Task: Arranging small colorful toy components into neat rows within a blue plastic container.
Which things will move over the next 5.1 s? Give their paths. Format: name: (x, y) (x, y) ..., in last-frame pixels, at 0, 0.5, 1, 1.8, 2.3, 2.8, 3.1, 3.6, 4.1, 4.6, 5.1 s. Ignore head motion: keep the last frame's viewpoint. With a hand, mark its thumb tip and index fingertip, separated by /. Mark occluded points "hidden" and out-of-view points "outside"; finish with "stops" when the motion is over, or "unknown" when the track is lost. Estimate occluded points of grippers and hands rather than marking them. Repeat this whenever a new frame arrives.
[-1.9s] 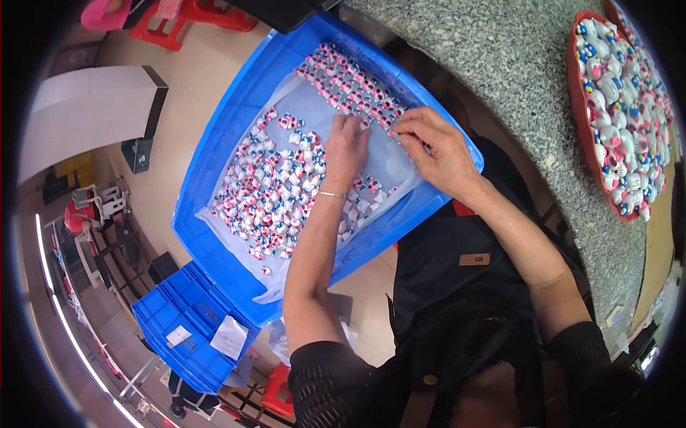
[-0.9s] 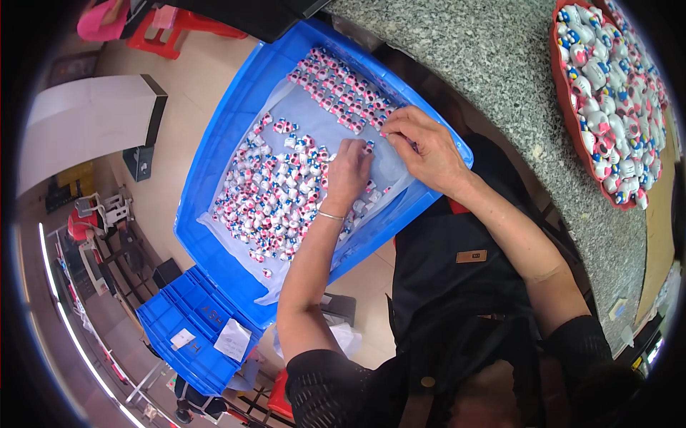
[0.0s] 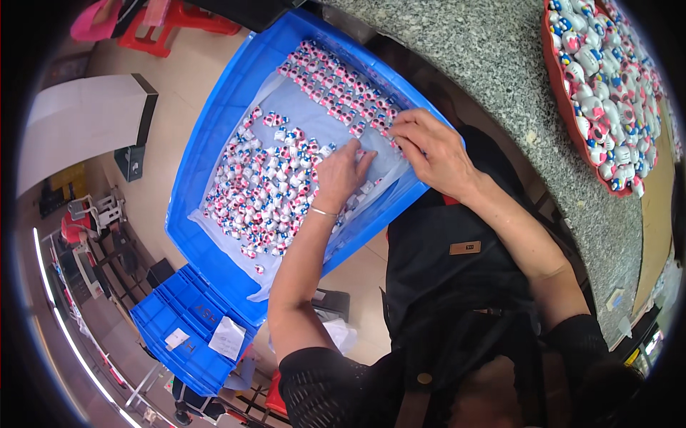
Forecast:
small white, pink and blue toy figure: hidden hidden (365, 168) (367, 138) (367, 138) (367, 138) (367, 138) hidden hidden hidden hidden
small white, pink and blue toy figure: hidden hidden hidden hidden (377, 162) (376, 144) (376, 146) hidden hidden hidden hidden
small white, pink and blue toy figure: hidden hidden hidden hidden hidden hidden hidden hidden (383, 184) (386, 176) (394, 162)
left hand: (367, 156)/(358, 149) (372, 158)/(370, 148) (364, 177)/(365, 166) (336, 155)/(332, 142) (378, 169)/(378, 154) (377, 156)/(373, 142) (322, 144)/(319, 136) (389, 166)/(390, 155) (377, 189)/(385, 177) (383, 182)/(381, 168) (393, 171)/(389, 158)
right hand: (401, 140)/(394, 129) (406, 148)/(396, 138) (405, 150)/(396, 141) (407, 147)/(397, 140) (406, 149)/(396, 141) (409, 151)/(398, 143) (407, 148)/(396, 140) (420, 153)/(411, 145) stops

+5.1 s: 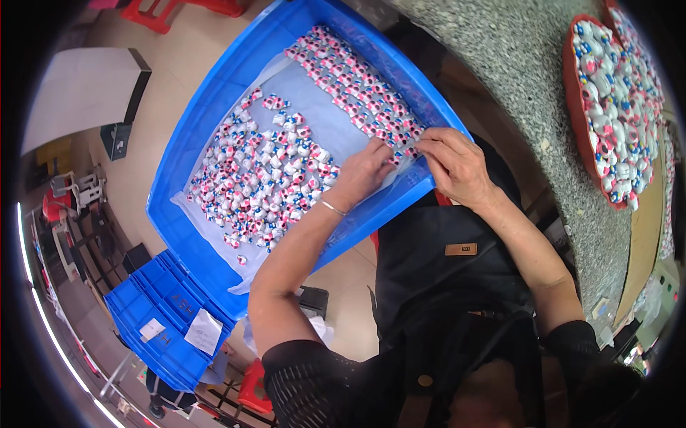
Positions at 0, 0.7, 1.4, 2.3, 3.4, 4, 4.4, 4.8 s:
left hand: (391, 168)/(390, 154) (286, 106)/(290, 96) (281, 74)/(277, 69) (295, 78)/(285, 69) (307, 84)/(301, 73) (270, 100)/(267, 92) (314, 86)/(305, 78) (294, 119)/(287, 112)
right hand: (429, 154)/(422, 146) (329, 120)/(321, 111) (307, 74)/(290, 64) (318, 81)/(297, 70) (323, 83)/(304, 71) (327, 78)/(311, 65) (331, 88)/(314, 79) (332, 87)/(314, 78)

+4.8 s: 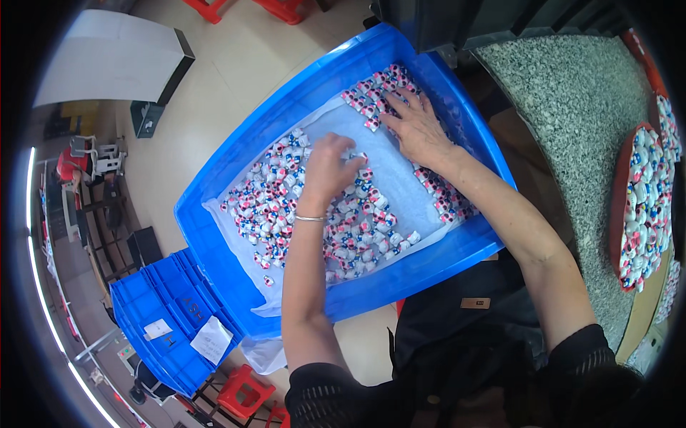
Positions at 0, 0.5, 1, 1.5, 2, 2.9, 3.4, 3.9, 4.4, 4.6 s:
small white, pink and blue toy figure: hidden hidden (376, 162) (377, 148) (379, 137) (379, 137) (379, 137) (379, 137) hidden hidden
small white, pink and blue toy figure: hidden hidden hidden hidden hidden (387, 162) (389, 150) stops
left hand: (355, 155)/(348, 146) (378, 146)/(368, 139) (377, 171)/(377, 157) (375, 154)/(371, 142) (355, 143)/(346, 132) (387, 166)/(385, 153) (390, 157)/(379, 153) (335, 155)/(330, 145) (401, 172)/(400, 155) (377, 167)/(369, 155)
right hand: (399, 132)/(383, 118) (406, 149)/(393, 135) (408, 145)/(395, 132) (408, 150)/(393, 138) (410, 153)/(393, 140) (420, 164)/(402, 149) (419, 167)/(405, 157) (419, 164)/(402, 151) (430, 172)/(416, 160) (430, 172)/(416, 160)

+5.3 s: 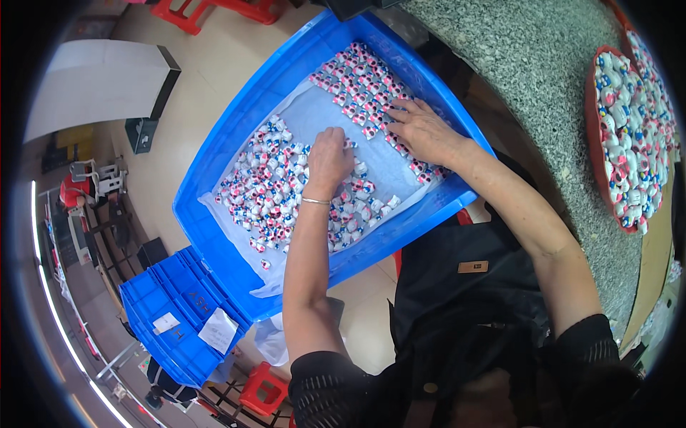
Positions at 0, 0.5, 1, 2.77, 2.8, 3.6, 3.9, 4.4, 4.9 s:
small white, pink and blue toy figure: (349, 144) (376, 148) (378, 142) hidden hidden hidden hidden hidden hidden
small white, pink and blue toy figure: hidden hidden hidden (363, 161) (361, 160) (395, 169) (396, 163) stops
left hand: (346, 149)/(340, 141) (380, 155)/(371, 142) (347, 168)/(354, 160) (362, 169)/(360, 156) (362, 167)/(360, 155) (398, 178)/(395, 165) (395, 171)/(391, 163) (371, 188)/(377, 175) (394, 191)/(394, 178)
right hand: (403, 138)/(392, 130) (405, 139)/(393, 132) (402, 139)/(391, 128) (411, 149)/(400, 137) (412, 150)/(401, 137) (413, 152)/(404, 145) (414, 155)/(405, 145) (411, 150)/(402, 139) (412, 156)/(405, 144)

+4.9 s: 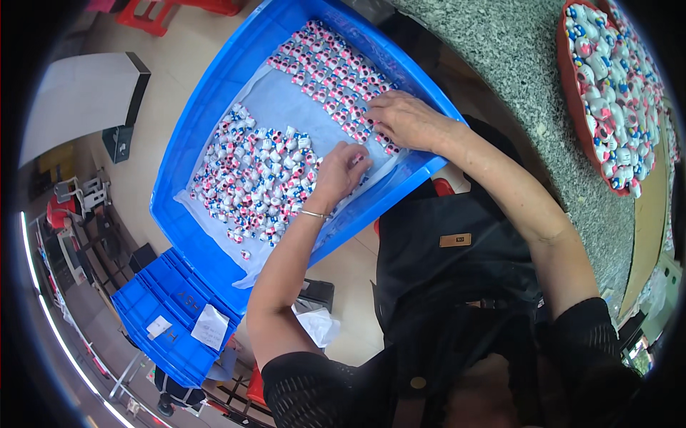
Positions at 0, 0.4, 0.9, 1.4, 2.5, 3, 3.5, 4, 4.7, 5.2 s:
small white, pink and blue toy figure: (356, 159) (372, 154) (369, 147) (369, 147) hidden hidden hidden hidden hidden hidden
small white, pink and blue toy figure: hidden hidden hidden (371, 171) (377, 157) hidden hidden hidden hidden hidden
small white, pink and blue toy figure: hidden hidden hidden hidden hidden (368, 169) (385, 166) (384, 167) hidden hidden
small white, pink and blue toy figure: hidden hidden hidden hidden hidden hidden hidden hidden (337, 156) (269, 73)
left hand: (364, 167)/(363, 153) (367, 165)/(367, 151) (354, 184)/(366, 171) (366, 179)/(374, 163) (320, 170)/(326, 161) (371, 179)/(371, 165) (379, 171)/(374, 173) (346, 186)/(351, 178) (342, 167)/(346, 152) (272, 72)/(270, 70)
right hand: (378, 128)/(370, 116) (378, 132)/(369, 122) (377, 126)/(375, 123) (380, 130)/(379, 124) (380, 130)/(379, 124) (378, 130)/(376, 128) (382, 132)/(381, 130) (384, 134)/(379, 128) (351, 127)/(344, 122) (301, 83)/(281, 72)

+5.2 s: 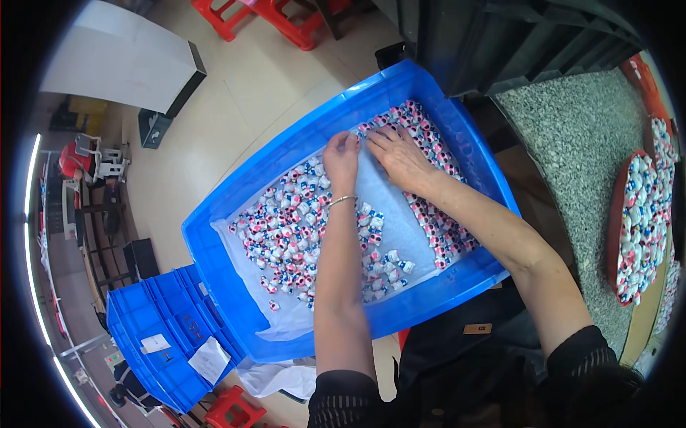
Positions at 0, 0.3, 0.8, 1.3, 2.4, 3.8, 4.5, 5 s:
small white, pink and blue toy figure: hidden hidden (317, 164) (361, 148) stops
small white, pink and blue toy figure: hidden hidden hidden hidden (356, 160) (369, 153) stops
small white, pink and blue toy figure: hidden hidden hidden hidden hidden (364, 176) (372, 166) (373, 165)
left hand: (355, 135)/(351, 132) (345, 139)/(340, 137) (328, 183)/(326, 175) (360, 151)/(356, 142) (360, 168)/(355, 152) (375, 176)/(362, 168) (378, 173)/(367, 163) (362, 214)/(371, 204)
right hand: (384, 158)/(368, 141) (371, 153)/(358, 138) (385, 156)/(375, 138) (379, 157)/(367, 143) (393, 164)/(381, 147) (402, 186)/(388, 171) stops

